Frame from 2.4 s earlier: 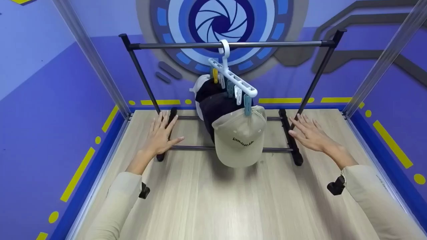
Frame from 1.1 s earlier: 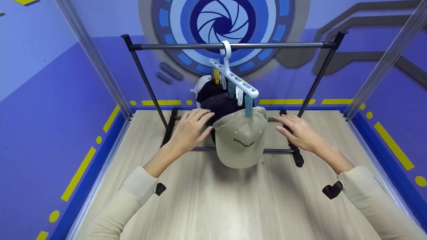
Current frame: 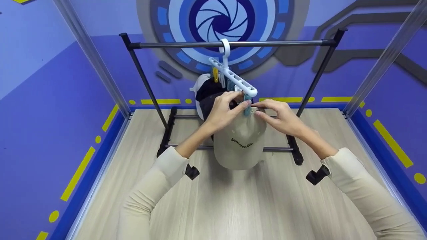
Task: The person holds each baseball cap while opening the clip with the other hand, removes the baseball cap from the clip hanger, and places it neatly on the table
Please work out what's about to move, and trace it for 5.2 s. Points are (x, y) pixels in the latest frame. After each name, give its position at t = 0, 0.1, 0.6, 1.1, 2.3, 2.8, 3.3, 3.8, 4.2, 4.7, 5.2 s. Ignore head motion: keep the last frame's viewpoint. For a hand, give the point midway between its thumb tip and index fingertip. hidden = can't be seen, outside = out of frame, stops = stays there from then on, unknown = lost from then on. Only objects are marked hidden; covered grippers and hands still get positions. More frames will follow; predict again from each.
beige baseball cap: (239, 140) (239, 141) (239, 141) (246, 145) (246, 172) (249, 180) (252, 181) (252, 183) (257, 181) (269, 174) (278, 172)
left hand: (251, 103) (251, 103) (250, 103) (251, 100) (246, 101) (232, 106) (204, 119) (192, 128) (191, 129) (187, 132) (187, 133)
right hand: (255, 113) (255, 114) (255, 117) (255, 125) (251, 154) (253, 162) (256, 163) (257, 164) (273, 158) (288, 152) (297, 149)

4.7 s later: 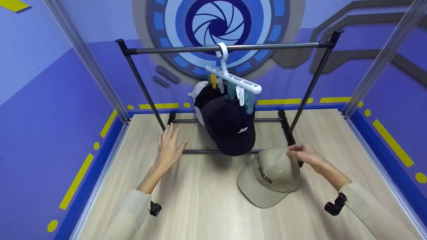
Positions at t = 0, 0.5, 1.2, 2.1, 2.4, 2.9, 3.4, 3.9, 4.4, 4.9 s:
beige baseball cap: (270, 177) (277, 173) (282, 172) (281, 177) stops
navy cap with white R logo: (230, 125) (230, 125) (230, 125) (230, 125) (230, 125) (232, 129) (230, 134) (229, 136) (229, 137) (232, 141)
left hand: (186, 136) (186, 137) (189, 139) (216, 111) (232, 102) (240, 96) (242, 96) (240, 95) stops
right hand: (288, 154) (297, 152) (302, 150) (268, 117) (256, 104) (247, 105) (244, 109) (244, 112) (243, 116) (241, 123)

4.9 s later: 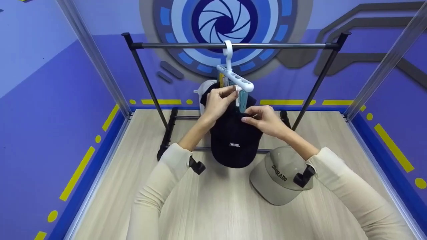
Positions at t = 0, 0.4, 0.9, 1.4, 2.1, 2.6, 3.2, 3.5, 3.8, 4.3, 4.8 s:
navy cap with white R logo: (234, 139) (238, 146) (252, 159) (251, 167) (250, 172) (254, 173) (262, 172) (263, 171) (264, 171) stops
left hand: (242, 92) (229, 94) (192, 107) (181, 119) unknown
right hand: (244, 121) (240, 125) (245, 133) (246, 142) (256, 153) (271, 155) (280, 152) (282, 152) (285, 153) (281, 136) (263, 109)

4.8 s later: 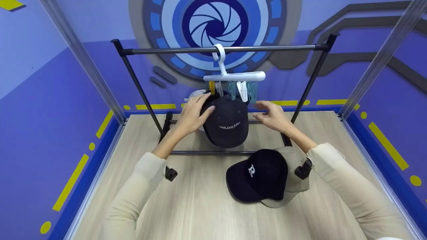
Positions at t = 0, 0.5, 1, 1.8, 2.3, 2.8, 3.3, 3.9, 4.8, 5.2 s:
dark gray Colorado cap: (226, 121) (227, 122) (229, 127) (228, 128) (230, 133) (231, 137) (233, 145) (233, 161) (232, 175) (237, 177)
left hand: (215, 103) (231, 91) (233, 90) (230, 89) (229, 91) (211, 96) (189, 114) (177, 129) (176, 139) (179, 139)
right hand: (256, 112) (242, 98) (237, 104) (233, 111) (236, 118) (232, 121) (231, 127) (227, 136) (247, 160) (255, 164)

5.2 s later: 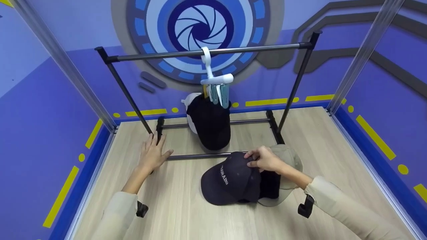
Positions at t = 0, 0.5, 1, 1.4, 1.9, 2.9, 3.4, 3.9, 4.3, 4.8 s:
plain black cap: (213, 124) (213, 124) (213, 124) (213, 124) (213, 124) (210, 122) (210, 122) (209, 125) (209, 131) (205, 142)
left hand: (171, 144) (173, 144) (175, 143) (185, 133) (204, 108) (211, 91) (212, 91) (211, 91) (210, 92) (196, 101)
right hand: (248, 164) (255, 164) (259, 156) (250, 146) (233, 122) (218, 105) (218, 107) (220, 112) (217, 117) (215, 126)

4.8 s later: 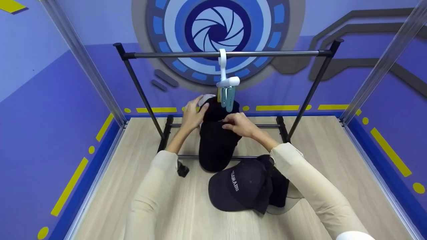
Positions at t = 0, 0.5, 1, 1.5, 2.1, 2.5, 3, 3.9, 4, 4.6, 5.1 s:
plain black cap: (218, 145) (223, 143) (217, 146) (209, 161) (212, 181) (217, 184) (217, 186) (222, 186) stops
left hand: (208, 102) (177, 120) (164, 135) (162, 139) unknown
right hand: (225, 128) (218, 125) (209, 125) (203, 139) (223, 163) (234, 169) (235, 175) (247, 173) (249, 170) (250, 138) (231, 114)

